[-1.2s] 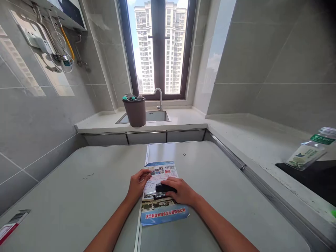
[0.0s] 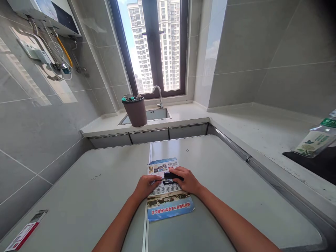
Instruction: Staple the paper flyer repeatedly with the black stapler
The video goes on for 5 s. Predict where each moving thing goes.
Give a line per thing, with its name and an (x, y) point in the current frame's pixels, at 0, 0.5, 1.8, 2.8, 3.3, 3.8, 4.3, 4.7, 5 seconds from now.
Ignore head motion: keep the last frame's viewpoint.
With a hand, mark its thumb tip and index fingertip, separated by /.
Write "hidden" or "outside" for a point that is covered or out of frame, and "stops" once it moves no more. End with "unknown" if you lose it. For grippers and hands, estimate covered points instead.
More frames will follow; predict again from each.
black stapler: (173, 177) (174, 176) (175, 177) (174, 176) (175, 176) (174, 176) (174, 176) (177, 174) (170, 186)
left hand: (160, 182)/(162, 180) (158, 180)/(161, 180) (161, 182)/(162, 181) (161, 177)/(160, 171) (162, 181)/(163, 180) (162, 181)/(163, 180) (162, 181)/(162, 181) (160, 180)/(162, 177) (162, 185)/(163, 181)
right hand: (174, 179)/(169, 171) (174, 178)/(169, 170) (175, 178)/(171, 170) (175, 179)/(170, 170) (174, 179)/(170, 171) (174, 180)/(170, 172) (173, 180)/(169, 172) (176, 177)/(172, 169) (169, 190)/(164, 183)

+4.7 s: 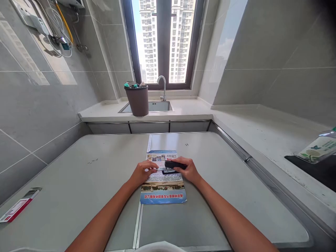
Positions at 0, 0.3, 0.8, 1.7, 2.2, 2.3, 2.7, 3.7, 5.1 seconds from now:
black stapler: (174, 166) (165, 176) (186, 155) (168, 161) (162, 166) (161, 164) (160, 164) (154, 165) (170, 155)
blue and white paper flyer: (163, 178) (163, 176) (163, 175) (159, 174) (156, 179) stops
left hand: (157, 170)/(159, 167) (159, 175)/(160, 171) (160, 175)/(161, 165) (157, 175)/(160, 167) (167, 186)/(174, 176) (167, 186)/(173, 174) (166, 184)/(171, 175) (166, 186)/(171, 174) (162, 176)/(164, 170)
right hand: (173, 168)/(171, 161) (165, 180)/(162, 173) (189, 156)/(187, 151) (182, 162)/(174, 155) (177, 168)/(169, 162) (177, 166)/(169, 160) (175, 165)/(166, 160) (175, 166)/(165, 161) (179, 159)/(178, 155)

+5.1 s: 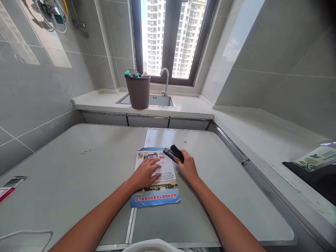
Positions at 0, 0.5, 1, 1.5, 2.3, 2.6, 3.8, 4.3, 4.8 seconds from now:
black stapler: (175, 154) (158, 170) (179, 171) (189, 173) (198, 172) (198, 172) (198, 172) (198, 172) (188, 169)
blue and white paper flyer: (155, 176) (157, 177) (184, 176) (194, 178) (190, 176) (185, 175) (180, 179) stops
left hand: (159, 173)/(161, 167) (144, 161)/(149, 158) (146, 162)/(149, 160) (146, 162)/(149, 160) (149, 161)/(148, 153) (149, 162)/(148, 153) (153, 162)/(155, 159) (160, 173)/(164, 166) (159, 173)/(164, 164)
right hand: (177, 157)/(176, 153) (161, 176)/(160, 169) (190, 179)/(184, 170) (202, 182)/(193, 169) (181, 152)/(182, 143) (175, 151)/(176, 143) (174, 154)/(173, 146) (182, 160)/(182, 163) (178, 171)/(175, 163)

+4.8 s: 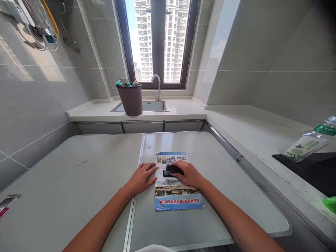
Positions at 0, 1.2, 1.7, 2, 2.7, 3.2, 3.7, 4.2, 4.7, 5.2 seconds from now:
black stapler: (174, 171) (175, 173) (174, 173) (174, 173) (174, 172) (172, 171) (167, 172) (171, 172) (169, 173) (166, 172)
left hand: (155, 177)/(160, 168) (157, 182)/(163, 171) (157, 179)/(163, 173) (157, 178)/(162, 173) (157, 180)/(160, 170) (150, 165)/(150, 158) (149, 162)/(154, 163) (146, 160)/(147, 160) (156, 171)/(161, 165) (164, 185)/(165, 177)
right hand: (174, 173)/(170, 166) (180, 179)/(176, 171) (183, 172)/(180, 170) (184, 173)/(181, 169) (182, 170)/(179, 168) (175, 175)/(172, 171) (174, 172)/(166, 170) (170, 177)/(172, 172) (170, 174)/(165, 166) (165, 185)/(159, 184)

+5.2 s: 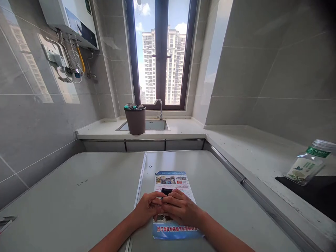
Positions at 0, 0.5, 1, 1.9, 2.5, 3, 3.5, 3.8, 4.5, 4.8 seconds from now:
small staple strips: (150, 166) (150, 166) (150, 166) (193, 171) (193, 170) stops
left hand: (166, 210)/(166, 201) (160, 197)/(160, 194) (156, 191)/(157, 192) (149, 177)/(154, 174) (154, 189)/(157, 187) (157, 195)/(159, 192) (156, 194)/(159, 194) (156, 197)/(158, 196) (156, 197)/(158, 194) (156, 199)/(158, 198)
right hand: (167, 209)/(160, 208) (184, 179)/(182, 178) (195, 173)/(195, 174) (195, 176)/(193, 175) (195, 176)/(193, 176) (196, 176)/(192, 174) (195, 176)/(191, 177) (192, 177)/(191, 179) stops

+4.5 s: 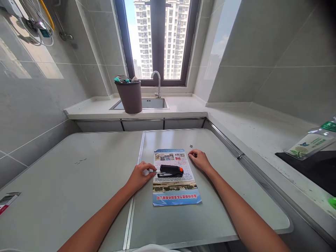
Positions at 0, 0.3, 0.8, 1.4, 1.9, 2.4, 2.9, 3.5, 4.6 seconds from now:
black stapler: (171, 171) (171, 171) (169, 172) (167, 175) (194, 153) (187, 163) (185, 163) (183, 163) (169, 169)
left hand: (155, 173)/(157, 170) (155, 174)/(156, 173) (150, 171)/(155, 168) (158, 174)/(159, 170) (158, 177)/(161, 166) (157, 181)/(162, 169) (157, 181)/(161, 170) (158, 181)/(161, 170) (154, 175)/(158, 169)
right hand: (190, 154)/(188, 156) (190, 155)/(188, 156) (170, 178)/(167, 167) (165, 179)/(161, 170) (193, 156)/(191, 151) (185, 167)/(180, 161) (182, 165)/(177, 161) (182, 165)/(178, 162) (169, 170)/(172, 169)

